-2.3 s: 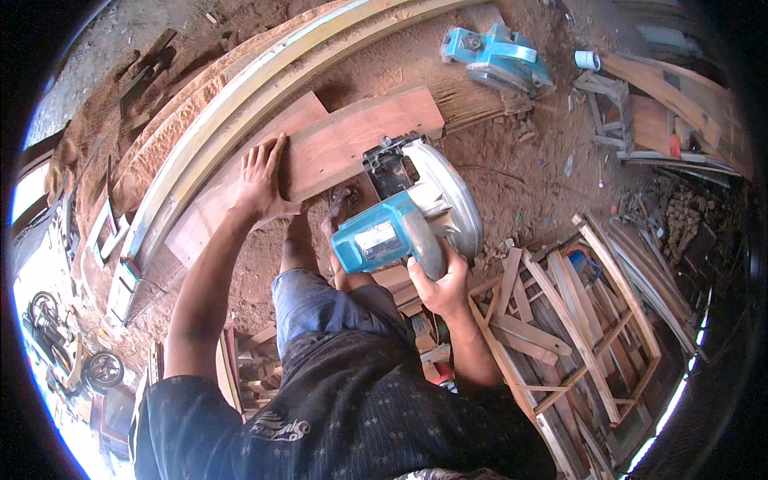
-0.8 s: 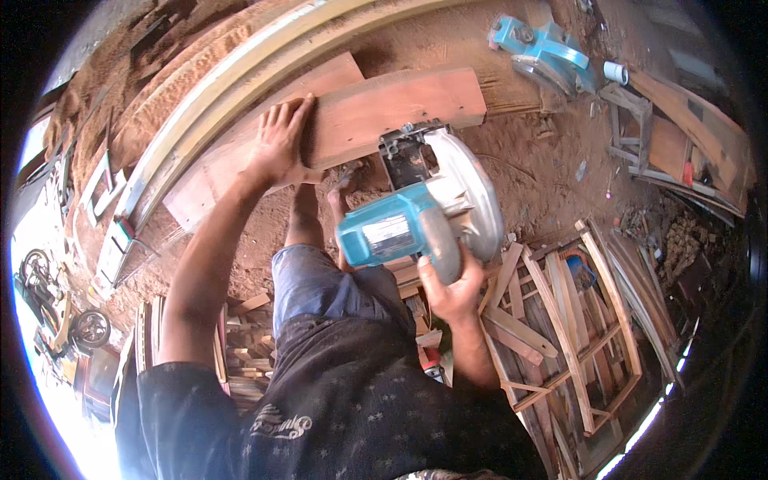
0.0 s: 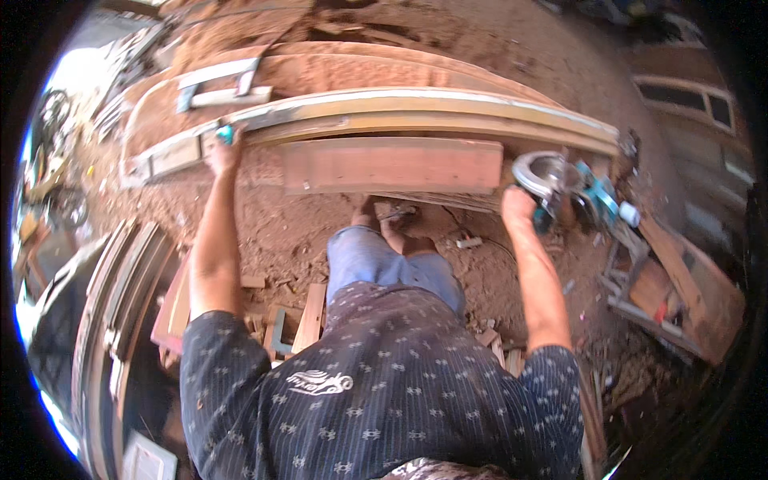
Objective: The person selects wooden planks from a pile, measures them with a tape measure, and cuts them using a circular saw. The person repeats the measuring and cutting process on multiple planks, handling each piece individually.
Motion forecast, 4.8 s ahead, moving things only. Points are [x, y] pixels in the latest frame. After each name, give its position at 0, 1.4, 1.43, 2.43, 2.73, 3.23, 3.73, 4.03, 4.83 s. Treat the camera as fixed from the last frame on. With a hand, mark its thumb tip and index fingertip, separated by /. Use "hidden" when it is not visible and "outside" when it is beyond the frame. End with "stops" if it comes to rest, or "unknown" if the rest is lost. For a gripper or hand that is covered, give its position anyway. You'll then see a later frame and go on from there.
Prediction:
pink tape measure with yellow blade: [224, 133] [504, 182] [504, 183] [497, 197] [493, 194] [487, 183] [484, 181] [483, 175] [483, 172]
left hand: [247, 127]/[215, 128] [264, 173]/[269, 177] [267, 172]/[272, 176] [280, 168]/[277, 167] [280, 169]/[277, 168] [282, 168]/[278, 167] [281, 169]/[278, 168] [281, 170]/[278, 170] [269, 174]/[266, 173]
right hand: [516, 196]/[518, 197] [486, 186]/[494, 170] [486, 186]/[494, 169] [480, 198]/[489, 181] [476, 188]/[491, 180] [467, 177]/[488, 168] [467, 181]/[486, 167] [467, 175]/[485, 161] [472, 172]/[482, 155]

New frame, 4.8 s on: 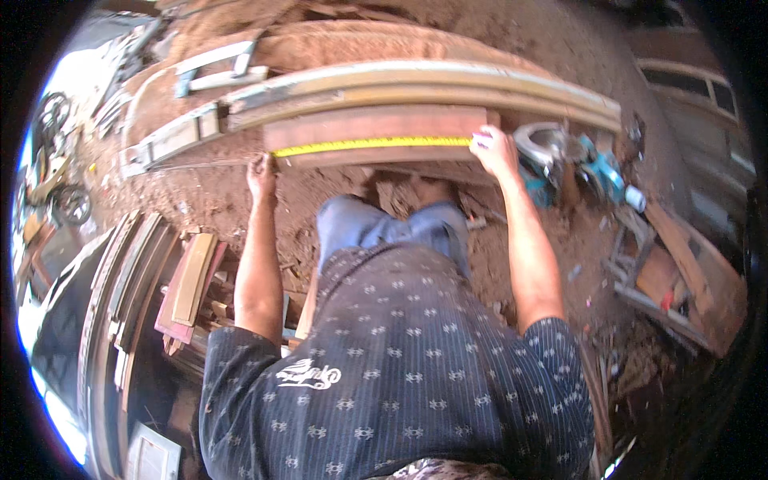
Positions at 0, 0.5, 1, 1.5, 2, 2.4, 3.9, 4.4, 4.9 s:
pink tape measure with yellow blade: [481, 140] [489, 131] [480, 129] [492, 135] [498, 143] [488, 141] [473, 101] [481, 125] [487, 141]
left hand: [269, 154]/[266, 155] [269, 149]/[264, 151] [244, 97]/[241, 100] [219, 8]/[222, 11] [307, 58]/[310, 59] [296, 86]/[299, 84] [369, 105]/[372, 89] [367, 117]/[365, 108] [340, 130]/[340, 122]
right hand: [472, 145]/[483, 128] [482, 137]/[491, 128] [475, 142]/[482, 120] [488, 140]/[495, 130] [494, 147]/[500, 135] [490, 148]/[494, 134] [453, 252]/[455, 247] unknown

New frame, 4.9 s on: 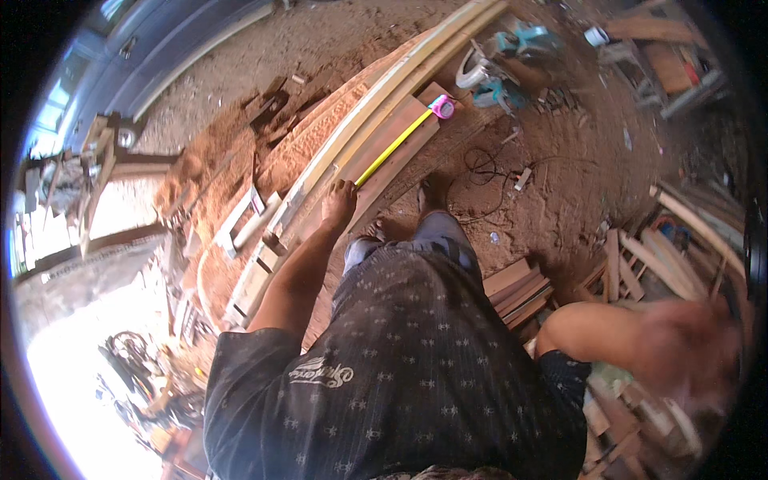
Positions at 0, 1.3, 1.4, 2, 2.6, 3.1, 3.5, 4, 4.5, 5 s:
pink tape measure with yellow blade: [443, 107] [413, 111] [424, 103] [433, 98] [426, 100] [424, 99] [433, 94] stops
black marking pen: hidden [413, 98] [426, 92] [441, 85] [431, 88] [426, 84] [439, 78] [432, 77] [426, 117] [424, 123]
left hand: [355, 192]/[351, 187] [300, 251]/[304, 256] [301, 240]/[306, 246] [364, 174]/[356, 173] [384, 145]/[380, 145] [310, 247]/[308, 246] [373, 161]/[367, 157] [407, 129]/[401, 125] stops
right hand: [724, 316]/[736, 290] [422, 118]/[411, 108] [432, 112]/[423, 101] [440, 103]/[440, 96] [433, 109]/[423, 96] [429, 104]/[423, 93] [436, 101]/[435, 87] [426, 95]/[432, 83] [410, 126]/[412, 130] [411, 131]/[409, 131]

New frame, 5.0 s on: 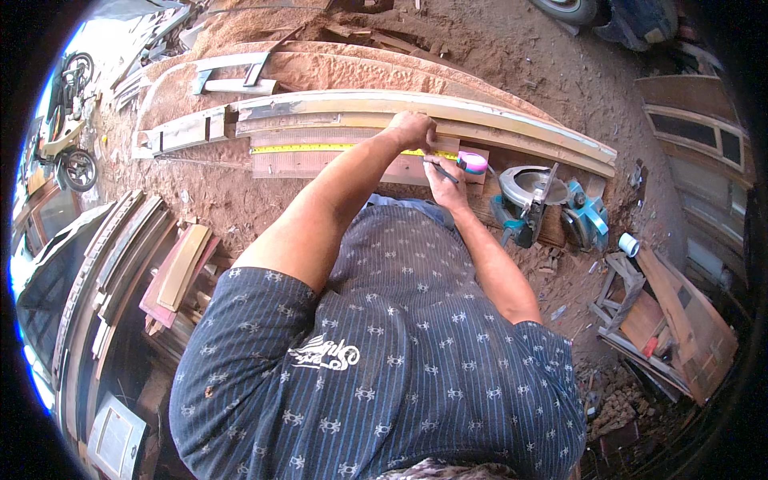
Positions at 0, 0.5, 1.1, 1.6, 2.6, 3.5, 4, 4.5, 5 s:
teal circular saw: [530, 200] [530, 200] [530, 200] [530, 200] [530, 200] [530, 200] [530, 200] [530, 200] [542, 215]
reddish wooden plank: [342, 154] [342, 154] [342, 154] [342, 154] [342, 154] [342, 154] [342, 154] [354, 156] [360, 156]
pink tape measure with yellow blade: [473, 163] [472, 162] [469, 170] [441, 168] [211, 93] [194, 103] stops
black marking pen: [444, 172] [441, 172] [471, 161] [449, 155] hidden hidden hidden hidden hidden
left hand: [427, 155]/[428, 140] [427, 156]/[427, 140] [400, 152]/[400, 147] [369, 156]/[379, 144] [212, 102]/[206, 97] outside unknown
right hand: [427, 165]/[427, 161] [427, 166]/[427, 163] [474, 175]/[474, 157] [434, 178]/[444, 155] unknown

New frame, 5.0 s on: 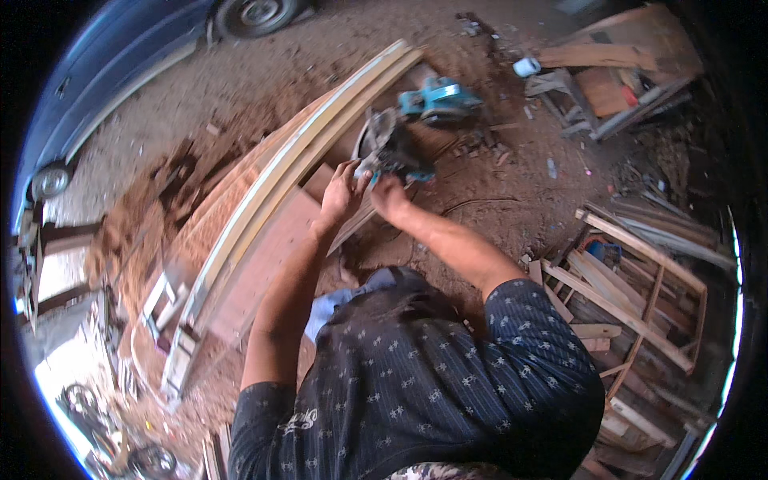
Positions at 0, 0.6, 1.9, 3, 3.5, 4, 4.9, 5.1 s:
teal circular saw: [389, 150] [394, 156] [374, 168] [381, 169] [381, 167] [380, 176] stops
left hand: [369, 176]/[359, 163] [377, 168]/[364, 178] [391, 168]/[378, 179] [290, 277]/[250, 257] [290, 287]/[249, 263] unknown
right hand: [373, 182]/[371, 173] [382, 183]/[372, 194] [403, 194]/[405, 183] [387, 189]/[402, 193] [404, 179]/[389, 189] [596, 475]/outside [583, 476]/outside [587, 473]/outside

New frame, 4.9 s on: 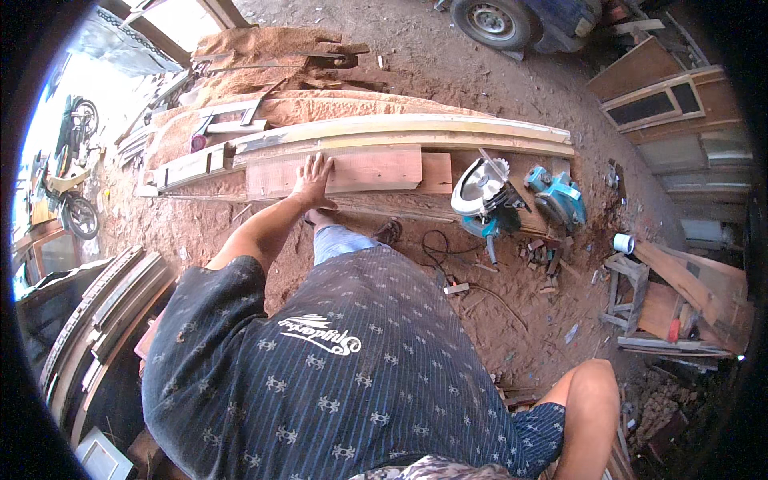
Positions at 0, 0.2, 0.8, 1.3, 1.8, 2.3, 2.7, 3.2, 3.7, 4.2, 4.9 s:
teal circular saw: [488, 197] [488, 197] [488, 197] [507, 209] [500, 285] [454, 256] [453, 247] [457, 236] [460, 223] [464, 200] [467, 188]
reddish wooden plank: [335, 172] [336, 170] [341, 170] [377, 175] [420, 184] [425, 181] [425, 183] [423, 181] [422, 181] [415, 173] [412, 172]
left hand: [333, 209]/[329, 158] [333, 207]/[331, 156] [329, 200]/[342, 148] [363, 205]/[385, 158] [418, 207]/[434, 168] [404, 171]/[398, 156] stops
right hand: outside outside [440, 243]/[447, 237] [494, 224]/[501, 208] [503, 295]/[506, 288] [444, 276]/[451, 273] [444, 267]/[451, 262] [450, 253]/[457, 250] [453, 237]/[460, 233] [460, 211]/[466, 209] [464, 195]/[468, 192]

